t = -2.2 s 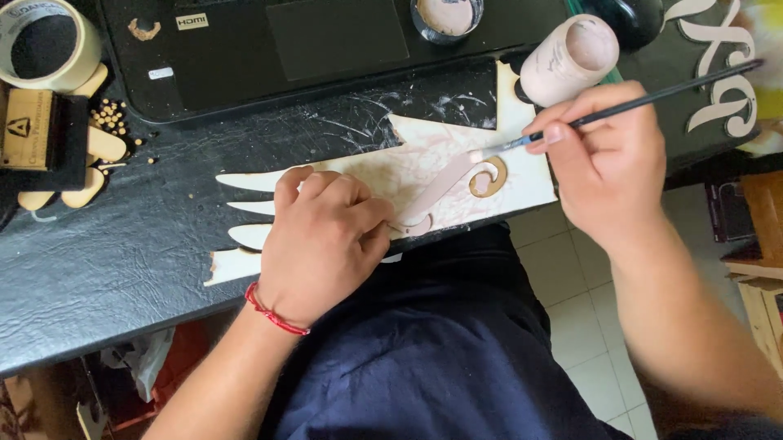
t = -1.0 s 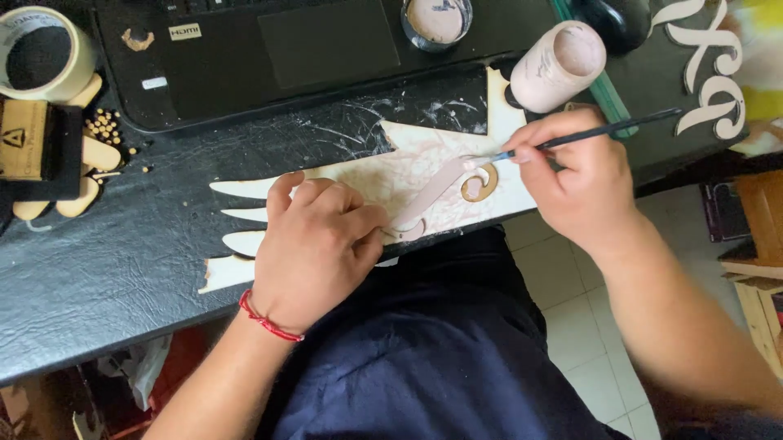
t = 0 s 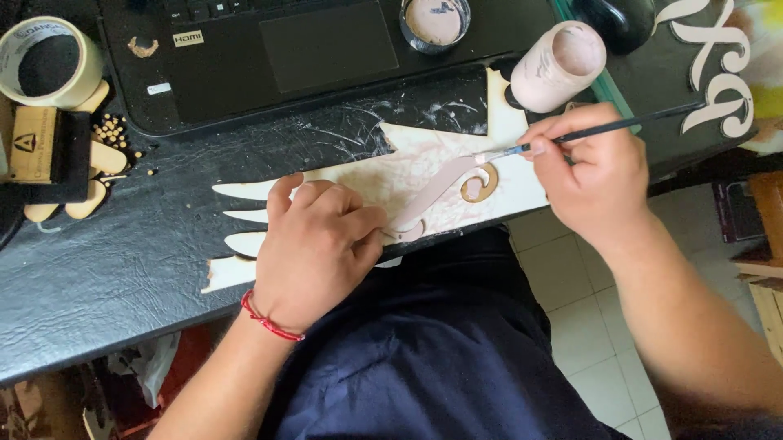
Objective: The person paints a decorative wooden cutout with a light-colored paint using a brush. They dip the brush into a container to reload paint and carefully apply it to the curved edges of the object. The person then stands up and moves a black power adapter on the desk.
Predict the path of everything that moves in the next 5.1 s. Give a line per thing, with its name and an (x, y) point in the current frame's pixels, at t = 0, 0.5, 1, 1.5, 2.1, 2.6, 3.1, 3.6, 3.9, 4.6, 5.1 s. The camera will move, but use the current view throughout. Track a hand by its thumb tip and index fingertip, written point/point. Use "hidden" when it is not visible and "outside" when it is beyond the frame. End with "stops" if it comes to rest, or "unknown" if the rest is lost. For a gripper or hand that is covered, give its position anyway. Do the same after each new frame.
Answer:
black-handled paintbrush: (590, 132) (612, 130) (622, 136) (597, 202) (601, 241) (572, 264) (573, 262) (581, 261) (588, 240) (611, 218) (597, 235)
right hand: (537, 135)/(553, 134) (552, 133)/(569, 137) (572, 139)/(589, 140) (553, 186)/(572, 189) (564, 223)/(585, 227) (540, 232)/(551, 246) (534, 234)/(548, 248) (536, 235)/(550, 243) (544, 219)/(559, 224) (565, 198)/(583, 204) (544, 210)/(560, 215)

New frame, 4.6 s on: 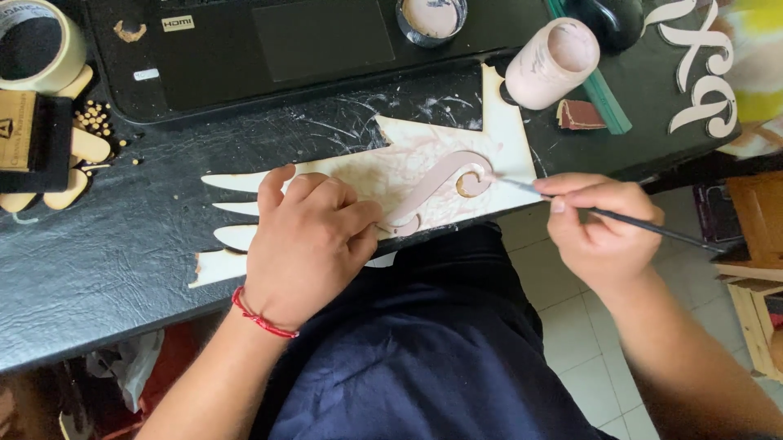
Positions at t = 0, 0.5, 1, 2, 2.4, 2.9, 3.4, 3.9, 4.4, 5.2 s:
black-handled paintbrush: (602, 213) (589, 230) (593, 215) (577, 214) (586, 203) (599, 192) (625, 171) (630, 166) (604, 161) (618, 139)
right hand: (557, 193)/(575, 199) (537, 205)/(553, 210) (533, 193)/(550, 196) (519, 196)/(534, 202) (527, 191)/(541, 198) (536, 189)/(554, 192) (560, 172)/(578, 174) (564, 174)/(583, 171) (548, 170)/(558, 169) (552, 150)/(571, 147)

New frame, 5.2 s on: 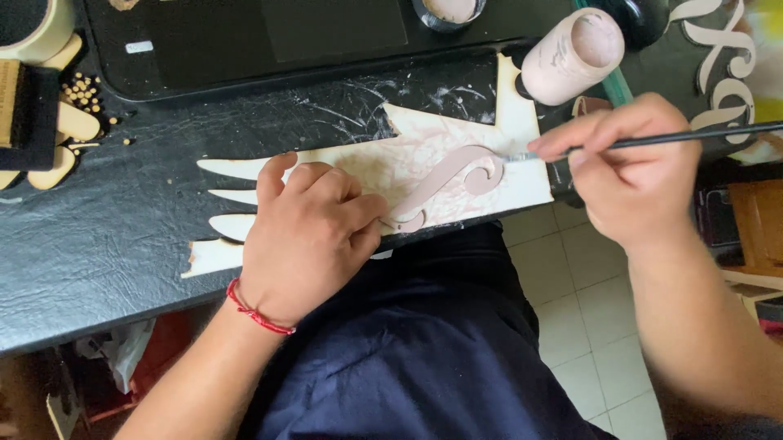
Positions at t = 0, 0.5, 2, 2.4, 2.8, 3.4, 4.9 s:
black-handled paintbrush: (644, 142) (622, 180) (602, 110) (612, 110) (623, 120) (590, 109) (540, 164)
left hand: (374, 214)/(377, 217) (373, 214)/(376, 216) (369, 218)/(373, 214) (372, 219)/(373, 214) (373, 217)/(373, 212) (370, 214)/(368, 213) (369, 209)/(356, 211)
right hand: (571, 150)/(592, 148) (560, 183)/(577, 186) (551, 132)/(532, 123) (549, 135)/(530, 123) (552, 138)/(532, 128) (523, 130)/(514, 112) (484, 170)/(477, 167)

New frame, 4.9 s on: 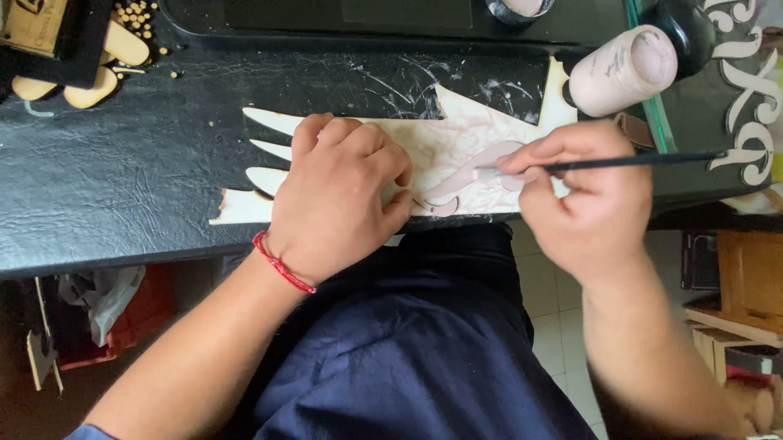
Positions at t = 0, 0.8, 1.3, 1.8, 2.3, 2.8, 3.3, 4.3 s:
black-handled paintbrush: (596, 164) (558, 185) (509, 169) (594, 121) (546, 205) (530, 253) (520, 251) (535, 277)
right hand: (535, 164)/(532, 158) (501, 180)/(500, 176) (475, 177)/(460, 175) (543, 126)/(561, 131) (555, 203)/(575, 213) (513, 235)/(530, 252) (501, 244)/(518, 255) (497, 241)/(511, 250)

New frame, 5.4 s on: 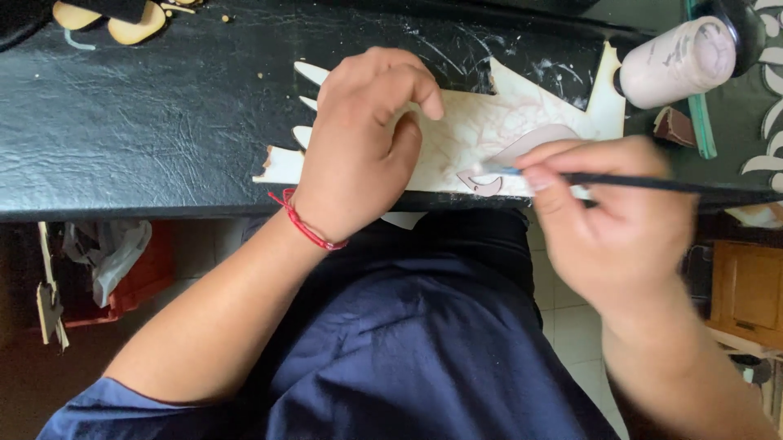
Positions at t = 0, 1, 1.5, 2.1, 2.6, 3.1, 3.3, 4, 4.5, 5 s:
black-handled paintbrush: (618, 181) (576, 141) (556, 153) (565, 147) (632, 217) (621, 222) (626, 225) (605, 210) (608, 203) (591, 194)
left hand: (397, 130)/(433, 116) (401, 123)/(418, 110) (390, 120)/(414, 110) (391, 116)/(413, 110) (415, 144)/(436, 141) (445, 165)/(462, 160) (447, 168)/(467, 159) (439, 174)/(471, 136) stops
right hand: (534, 156)/(553, 164) (493, 144)/(508, 141) (486, 154)/(504, 150) (480, 152)/(501, 149) (616, 208)/(642, 199) (587, 208)/(599, 209) (597, 212)/(604, 211) (585, 198)/(600, 196) (587, 195)/(593, 194) (509, 188)/(541, 181)

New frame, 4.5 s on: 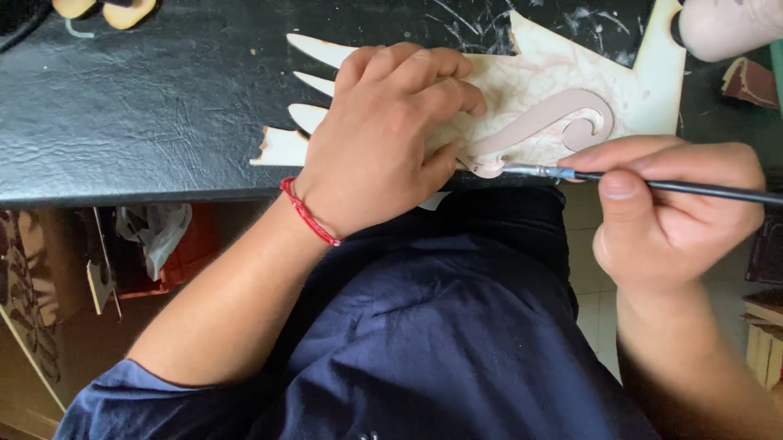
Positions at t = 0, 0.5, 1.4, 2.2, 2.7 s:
black-handled paintbrush: (641, 183) (619, 173) (659, 161) (668, 136) (698, 142)
right hand: (612, 174)/(624, 172) (518, 168)/(560, 159) (636, 149)/(636, 148) (615, 124)/(630, 132) (668, 129)/(687, 135)

